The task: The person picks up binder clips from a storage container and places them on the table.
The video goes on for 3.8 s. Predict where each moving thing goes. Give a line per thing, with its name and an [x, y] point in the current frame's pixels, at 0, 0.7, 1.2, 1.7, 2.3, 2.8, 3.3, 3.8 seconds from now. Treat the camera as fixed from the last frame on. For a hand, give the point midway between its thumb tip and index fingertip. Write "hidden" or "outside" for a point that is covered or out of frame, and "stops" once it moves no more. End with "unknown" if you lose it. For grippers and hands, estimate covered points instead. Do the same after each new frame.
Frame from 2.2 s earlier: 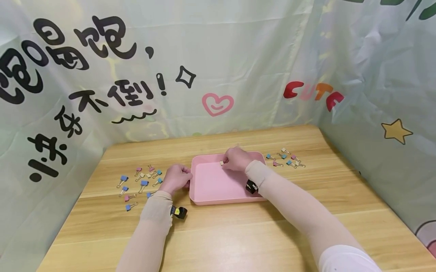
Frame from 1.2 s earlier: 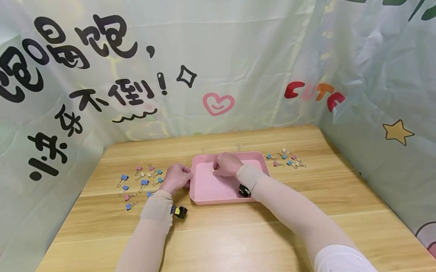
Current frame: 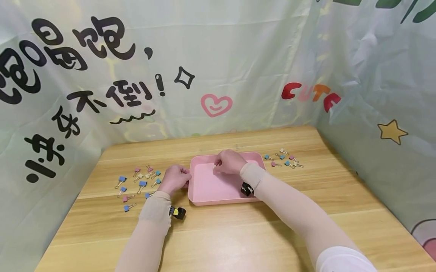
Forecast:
pale yellow binder clip: [215, 166] [233, 155] [253, 150] [269, 156] [278, 165] [281, 170] stops
right hand: [218, 170] [236, 159] [258, 153] [276, 158] [287, 168] stops

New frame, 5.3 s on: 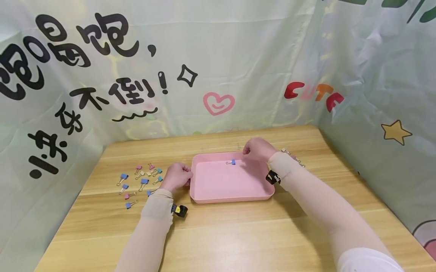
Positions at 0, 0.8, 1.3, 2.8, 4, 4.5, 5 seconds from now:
blue binder clip: [233, 162] [232, 162] [228, 164] [241, 159] [286, 160] [299, 169] [303, 172]
right hand: [247, 155] [236, 164] [232, 169] [245, 160] [292, 165] [306, 173] [309, 175]

